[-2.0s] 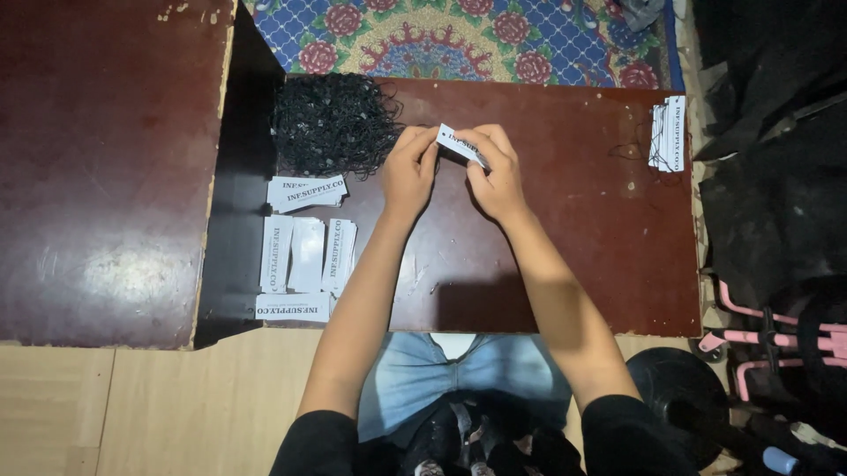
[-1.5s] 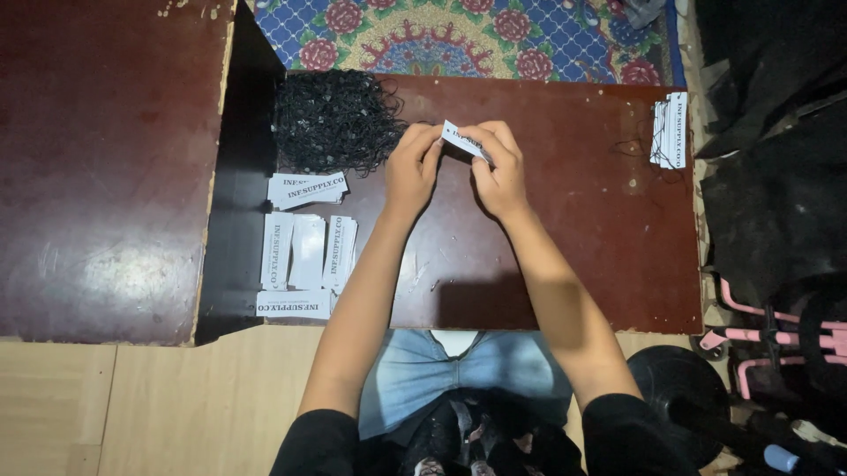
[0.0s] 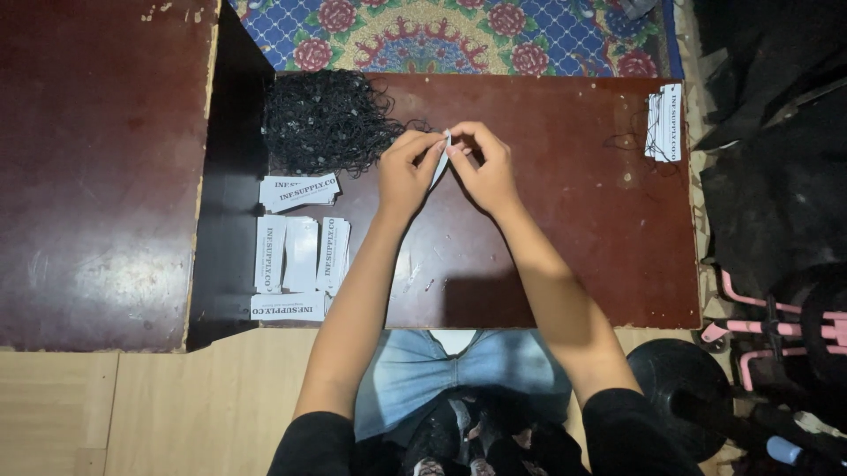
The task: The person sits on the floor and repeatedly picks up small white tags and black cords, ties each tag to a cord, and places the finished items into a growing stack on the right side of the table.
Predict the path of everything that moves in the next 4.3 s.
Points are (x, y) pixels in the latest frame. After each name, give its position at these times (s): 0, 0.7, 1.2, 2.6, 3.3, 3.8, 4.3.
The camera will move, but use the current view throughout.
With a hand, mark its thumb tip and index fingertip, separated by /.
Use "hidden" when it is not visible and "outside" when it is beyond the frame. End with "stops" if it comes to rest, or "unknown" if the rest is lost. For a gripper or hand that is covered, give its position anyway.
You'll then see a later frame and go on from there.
white printed tag: (441, 161) (456, 171) (449, 171) (415, 126) (438, 137) (463, 119) (707, 97)
left hand: (441, 144)/(442, 135) (441, 145)/(441, 136) (442, 147)/(444, 135) (393, 125)/(392, 119) (431, 141)/(425, 139) (447, 154)/(439, 138) (429, 134)/(429, 136)
right hand: (450, 147)/(454, 133) (455, 147)/(452, 137) (454, 144)/(457, 140) (478, 139)/(480, 134) (443, 162)/(459, 148) (458, 147)/(472, 135) (658, 121)/(679, 115)

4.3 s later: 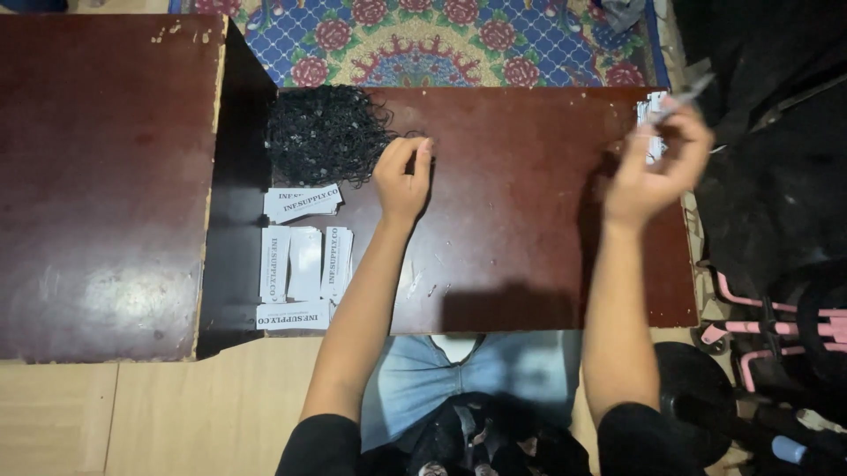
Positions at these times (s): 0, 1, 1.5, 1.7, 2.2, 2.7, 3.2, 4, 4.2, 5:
white printed tag: (684, 99) (661, 123) (660, 120) (657, 120) (656, 127) stops
thin black cord: hidden hidden hidden hidden hidden hidden (439, 146) (434, 148) (436, 148) (455, 160)
left hand: (426, 144)/(426, 145) (417, 137)/(422, 147) (416, 136)/(421, 147) (417, 136)/(421, 147) (415, 135)/(420, 147) (383, 131)/(394, 138) (438, 146)/(441, 158) (393, 134)/(399, 132) (384, 135)/(394, 136) (414, 141)/(413, 138)
right hand: (644, 126)/(663, 119) (656, 139)/(666, 127) (653, 129)/(666, 120) (652, 132)/(662, 119) (647, 125)/(658, 115) (445, 142)/(444, 129) (447, 142)/(447, 139) (459, 150)/(458, 153) (466, 147)/(467, 151) (384, 175)/(382, 171)

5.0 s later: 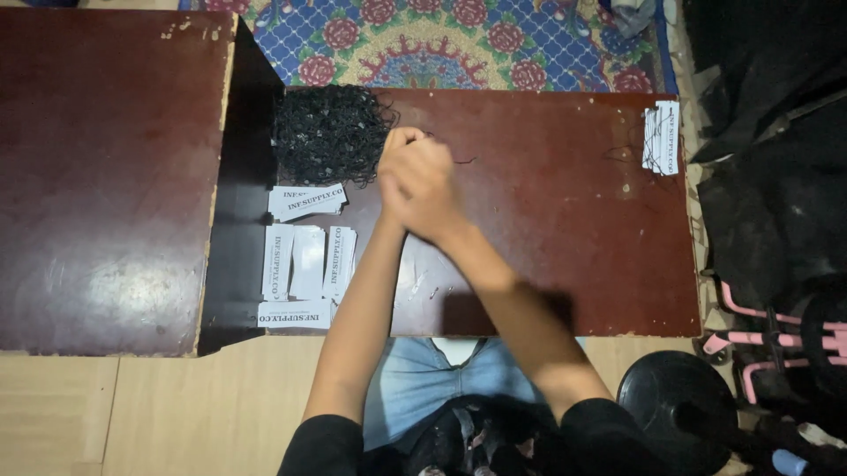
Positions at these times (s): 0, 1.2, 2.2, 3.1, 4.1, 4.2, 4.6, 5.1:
white printed tag: (312, 201) (448, 124) (443, 147) (435, 149) (458, 147) (457, 150) stops
thin black cord: (461, 161) (437, 151) hidden hidden hidden hidden hidden hidden
left hand: (420, 142)/(419, 139) (417, 134)/(416, 132) (415, 139)/(416, 132) (412, 138)/(411, 133) (426, 145)/(428, 139) (431, 148)/(432, 139) (432, 148)/(434, 140) (438, 151)/(438, 145)
right hand: (389, 175)/(387, 172) (464, 152)/(466, 122) (462, 173)/(450, 146) (446, 171)/(439, 146) (457, 151)/(460, 134) (456, 153)/(456, 136) (459, 154)/(457, 142) (456, 156)/(458, 145)

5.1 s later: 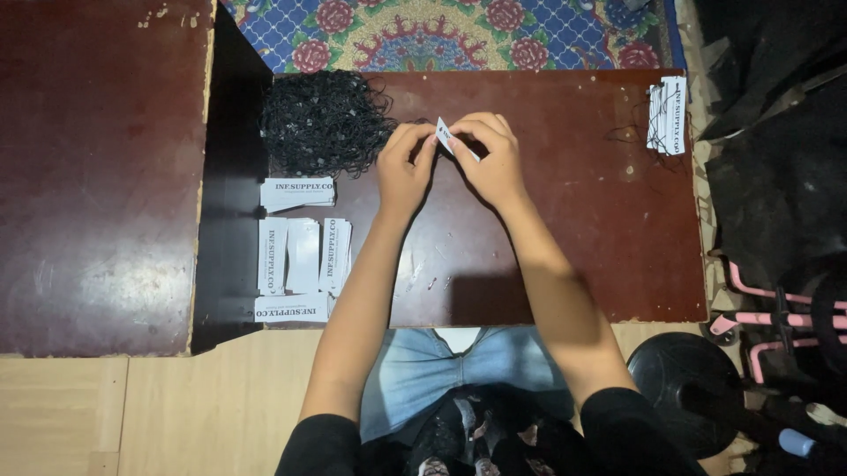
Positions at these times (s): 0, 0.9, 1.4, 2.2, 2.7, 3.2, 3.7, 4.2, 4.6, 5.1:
white printed tag: (453, 143) (449, 145) (446, 147) (405, 122) (410, 123) (440, 131) (541, 78) (705, 73) (692, 111) (674, 109)
thin black cord: hidden hidden hidden (456, 129) (443, 152) (467, 141) (492, 128) hidden hidden hidden
left hand: (433, 138)/(433, 131) (440, 141)/(443, 131) (432, 136)/(433, 130) (376, 125)/(378, 119) (384, 125)/(387, 119) (423, 133)/(423, 128) (471, 164)/(466, 166) (457, 149)/(454, 154) stops
right hand: (452, 142)/(454, 130) (452, 139)/(451, 131) (456, 143)/(458, 142) (494, 133)/(497, 135) (467, 139)/(475, 131) (442, 153)/(452, 141) (515, 111)/(530, 103) (657, 117)/(677, 109) (680, 140)/(692, 134) (668, 138)/(681, 131)

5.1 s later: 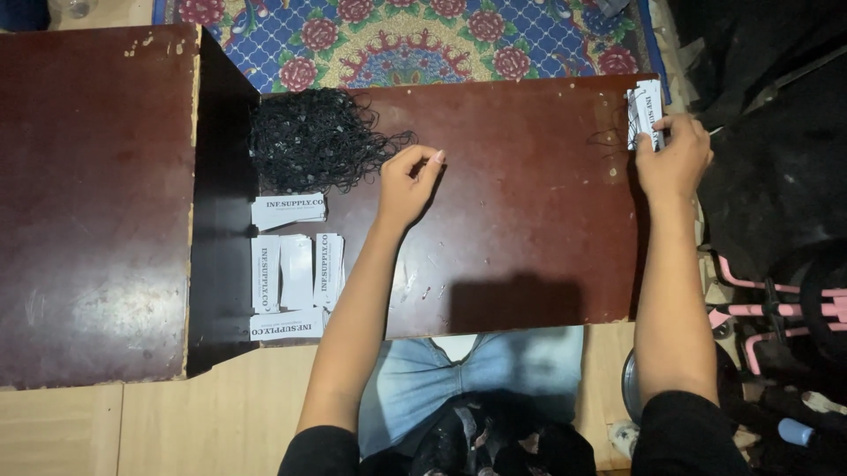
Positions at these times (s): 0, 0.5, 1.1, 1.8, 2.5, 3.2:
left hand: (440, 157)/(438, 161) (439, 156)/(437, 161) (386, 134)/(388, 138) (390, 133)/(393, 141) (410, 140)/(408, 143) (389, 135)/(389, 135)
right hand: (647, 140)/(659, 133) (645, 135)/(661, 126) (500, 144)/(505, 128) (418, 145)/(422, 141) (419, 148)/(427, 142) (402, 166)/(405, 161)

